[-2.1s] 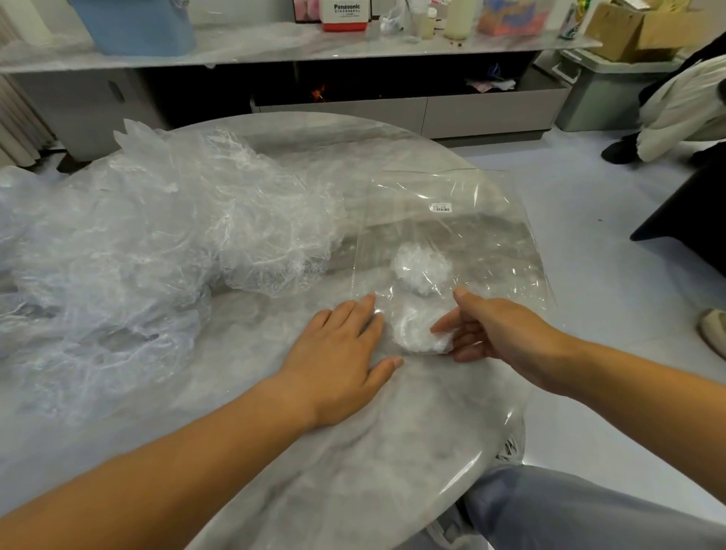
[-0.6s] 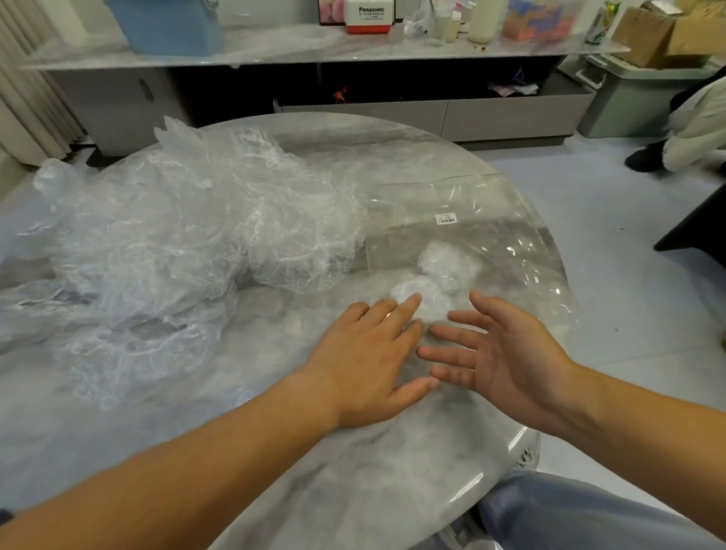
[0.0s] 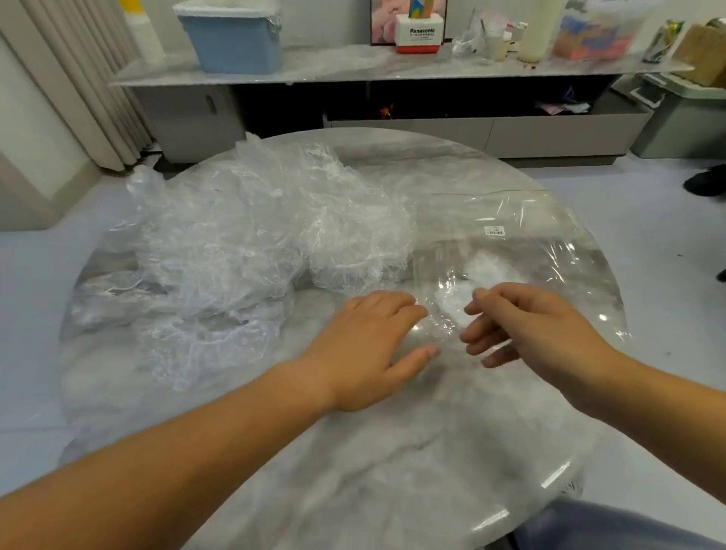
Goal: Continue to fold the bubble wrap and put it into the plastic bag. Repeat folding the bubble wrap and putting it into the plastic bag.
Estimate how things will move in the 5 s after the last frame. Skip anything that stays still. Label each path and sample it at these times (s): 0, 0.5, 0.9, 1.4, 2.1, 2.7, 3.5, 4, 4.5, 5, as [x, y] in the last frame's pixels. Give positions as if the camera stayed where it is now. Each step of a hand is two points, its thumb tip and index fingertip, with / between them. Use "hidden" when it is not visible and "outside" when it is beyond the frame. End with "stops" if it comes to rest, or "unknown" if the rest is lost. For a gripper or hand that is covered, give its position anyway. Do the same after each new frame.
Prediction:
clear bubble wrap piece: hidden hidden [336, 341] [327, 354] [308, 355] [297, 361] [317, 364] [326, 373] [319, 393] [317, 393]
clear bubble wrap piece: hidden hidden [351, 336] [340, 404] [349, 415] [373, 302] [402, 254] [368, 313] stops
left hand: [435, 345]/[426, 310] [332, 327]/[336, 276] [318, 432]/[331, 399] [306, 372]/[317, 347] [282, 449]/[307, 401] [282, 471]/[301, 414] [305, 482]/[324, 430] [296, 471]/[313, 431] [269, 536]/[300, 483] [270, 453]/[294, 422]
right hand: [475, 292]/[468, 317] [350, 309]/[353, 290] [367, 416]/[378, 414] [369, 480]/[358, 443] [365, 358]/[368, 393] [404, 191]/[390, 238] [381, 176]/[375, 194] [352, 334]/[354, 356] [353, 495]/[353, 479] [366, 421]/[357, 447]

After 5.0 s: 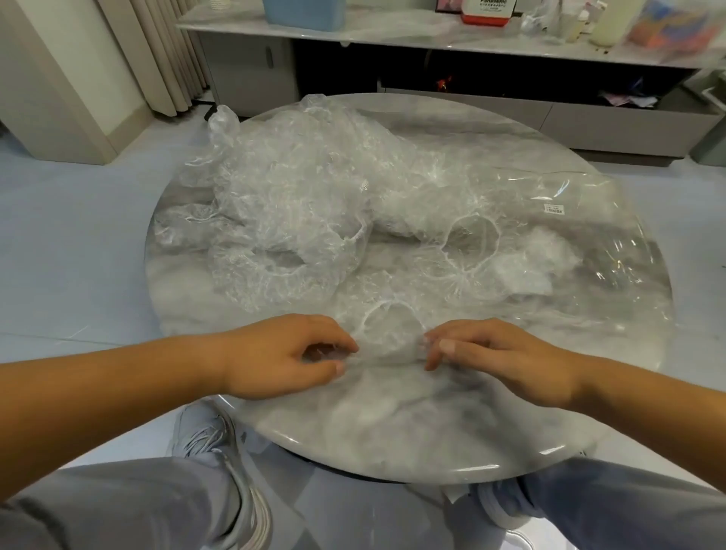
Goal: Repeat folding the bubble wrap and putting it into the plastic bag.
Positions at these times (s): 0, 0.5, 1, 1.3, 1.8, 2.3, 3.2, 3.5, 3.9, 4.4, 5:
clear bubble wrap piece: [392, 323] [376, 331] [400, 323] [385, 321] [382, 350] [402, 352] [385, 355] [379, 354] [389, 356] [375, 354] [407, 359]
left hand: [349, 367]/[363, 349] [329, 342]/[347, 327] [374, 363]/[397, 350] [375, 324]/[368, 278] [353, 325]/[354, 284] [356, 329]/[370, 355] [355, 351]/[373, 346] [358, 321]/[367, 340] [360, 295]/[382, 319] [353, 317]/[353, 339] [388, 309]/[403, 339]
right hand: [441, 349]/[425, 373] [412, 354]/[413, 372] [409, 361]/[426, 384] [427, 275]/[415, 314] [408, 274]/[402, 293] [441, 307]/[432, 354] [412, 377]/[421, 399] [402, 394]/[393, 382] [403, 398]/[385, 373] [407, 409]/[386, 373] [437, 409]/[415, 383]

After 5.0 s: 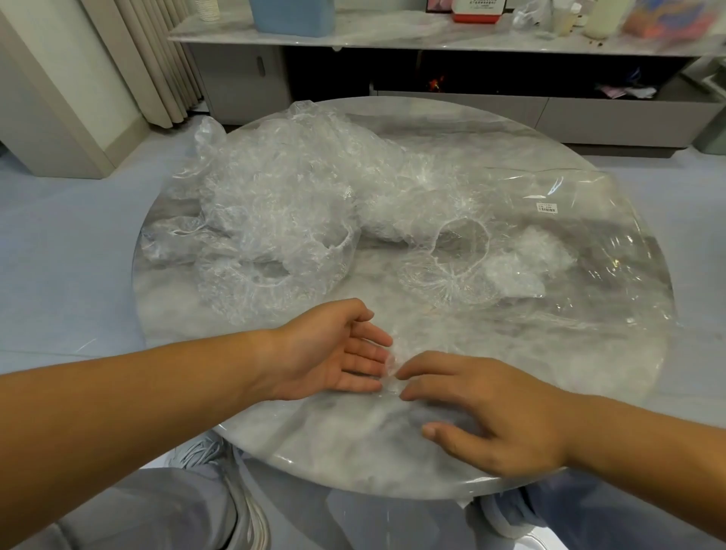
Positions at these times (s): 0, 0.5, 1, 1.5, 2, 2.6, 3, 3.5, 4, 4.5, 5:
clear bubble wrap piece: [392, 370] [405, 366] [443, 371] [430, 373] [416, 365] [400, 366] [406, 357] [403, 356] [404, 365] [398, 355] [411, 383]
left hand: [373, 319]/[390, 349] [380, 307]/[395, 344] [394, 315]/[409, 350] [395, 311]/[412, 349] [400, 314]/[413, 345] [378, 324]/[393, 322] [377, 376]/[399, 347] [393, 407]/[416, 368] [376, 397]/[407, 344] [378, 414]/[397, 369] [371, 443]/[404, 392]
right hand: [422, 423]/[401, 395] [435, 394]/[416, 386] [449, 315]/[455, 341] [444, 302]/[432, 346] [438, 296]/[409, 339] [434, 300]/[401, 335] [441, 295]/[411, 331] [435, 283]/[403, 332] [437, 303]/[400, 322] [428, 301]/[413, 324] [390, 368]/[394, 346]

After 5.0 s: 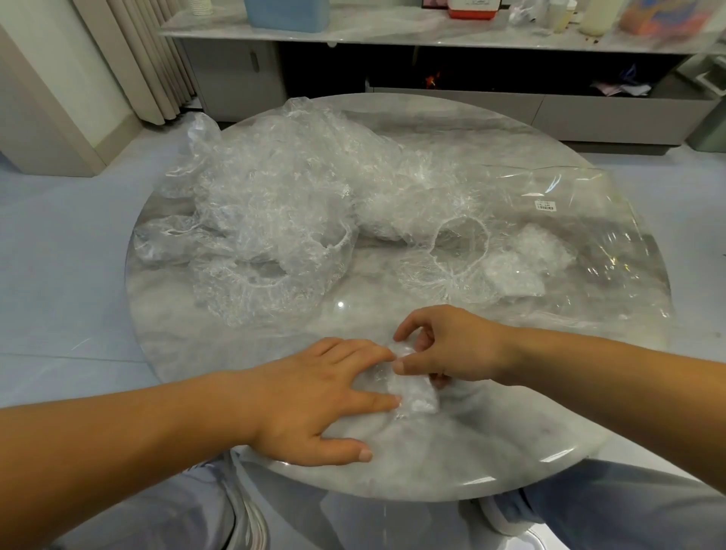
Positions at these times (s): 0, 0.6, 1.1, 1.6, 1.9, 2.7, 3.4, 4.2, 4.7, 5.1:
clear bubble wrap piece: [412, 383] [530, 317] [617, 264] [592, 279] [575, 310] [572, 296] [582, 284] stops
clear bubble wrap piece: [454, 257] [454, 257] [454, 257] [454, 257] [454, 257] [454, 257] [454, 257] [420, 300] [369, 348] [367, 344]
left hand: [372, 446]/[405, 393] [494, 331]/[500, 327] [561, 311]/[554, 285] [566, 354]/[538, 338] [565, 350]/[546, 300] [573, 334]/[558, 269] [567, 362]/[555, 311] [399, 406]/[399, 363] [367, 430]/[379, 405] [338, 327]/[359, 348]
right hand: [390, 368]/[394, 346] [541, 307]/[560, 294] [643, 273]/[662, 259] [638, 254]/[604, 268] [642, 268]/[586, 304] [648, 264]/[577, 300] [642, 287]/[627, 294] [483, 345]/[465, 368] [423, 452]/[389, 424] [405, 388]/[375, 384]

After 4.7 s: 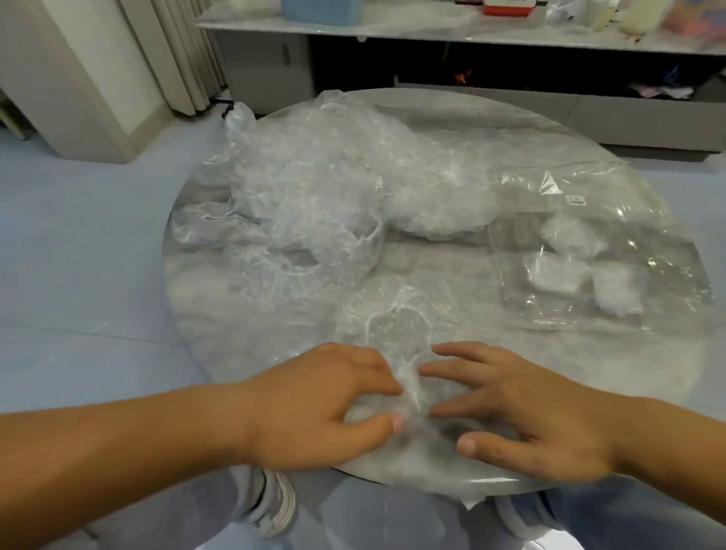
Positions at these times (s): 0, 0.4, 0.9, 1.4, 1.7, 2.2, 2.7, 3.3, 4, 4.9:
clear bubble wrap piece: [399, 340] [397, 334] [399, 323] [408, 316] [409, 321] [409, 327] [418, 345] [369, 329] [386, 332] [444, 359]
left hand: [403, 417]/[411, 395] [375, 316]/[391, 338] [372, 341]/[382, 315] [396, 336]/[367, 352] [396, 334]/[361, 360] [376, 298]/[388, 306] [378, 325]/[391, 332] [338, 280]/[345, 288] [362, 303]/[364, 306] [423, 344]/[443, 339]
right hand: [456, 444]/[418, 415] [441, 379]/[407, 376] [439, 332]/[444, 356] [437, 288]/[415, 298] [433, 263]/[433, 268] [455, 281]/[438, 320] [461, 246]/[438, 292] [412, 408]/[390, 361] [410, 395]/[395, 352] [477, 354]/[455, 349]

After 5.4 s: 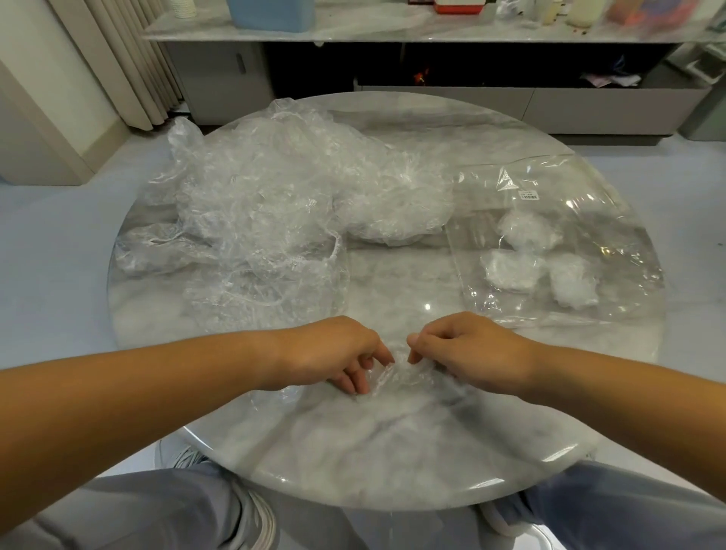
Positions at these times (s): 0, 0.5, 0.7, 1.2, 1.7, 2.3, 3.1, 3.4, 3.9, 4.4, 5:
clear plastic bag with label: [549, 238] [549, 238] [549, 238] [549, 238] [549, 238] [549, 238] [563, 244] [570, 243] [562, 231] [566, 236] [550, 235]
clear bubble wrap piece: [399, 372] [376, 369] [374, 369] [354, 361] [354, 359] [469, 256] [531, 333] [522, 326] [521, 281] stops
left hand: [389, 358]/[385, 383] [358, 329]/[377, 337] [355, 341]/[371, 339] [332, 332]/[348, 329] [335, 331]/[345, 352] [474, 255]/[474, 255] [526, 345]/[514, 326] [526, 338]/[515, 283] [539, 347]/[515, 294] [538, 355]/[506, 311] [404, 300]/[388, 285]
right hand: [405, 334]/[411, 368] [391, 364]/[356, 362] [384, 380]/[355, 359] [382, 407]/[358, 369] [368, 440]/[348, 374] [533, 248]/[493, 274] [584, 282]/[560, 338] [577, 273]/[547, 329] [585, 257]/[532, 276] [590, 272]/[562, 291] [529, 266]/[526, 299]

